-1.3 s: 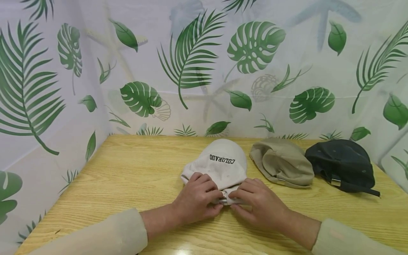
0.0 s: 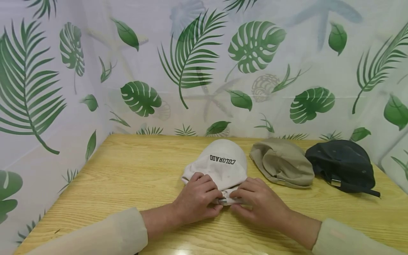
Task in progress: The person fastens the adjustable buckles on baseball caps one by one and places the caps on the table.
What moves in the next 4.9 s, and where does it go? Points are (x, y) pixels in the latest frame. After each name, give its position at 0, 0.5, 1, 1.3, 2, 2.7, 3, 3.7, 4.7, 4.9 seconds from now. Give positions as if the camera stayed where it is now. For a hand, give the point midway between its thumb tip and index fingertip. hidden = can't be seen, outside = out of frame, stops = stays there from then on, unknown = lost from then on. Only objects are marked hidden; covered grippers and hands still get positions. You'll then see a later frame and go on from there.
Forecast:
right hand: (235, 197) (234, 197) (235, 196) (236, 196) (235, 197) (234, 196) (235, 196) (240, 196) (245, 194) (242, 193)

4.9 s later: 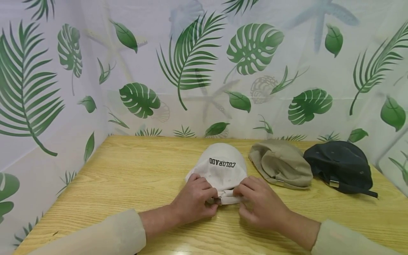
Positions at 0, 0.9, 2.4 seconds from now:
right hand: (241, 194) (227, 195) (236, 190)

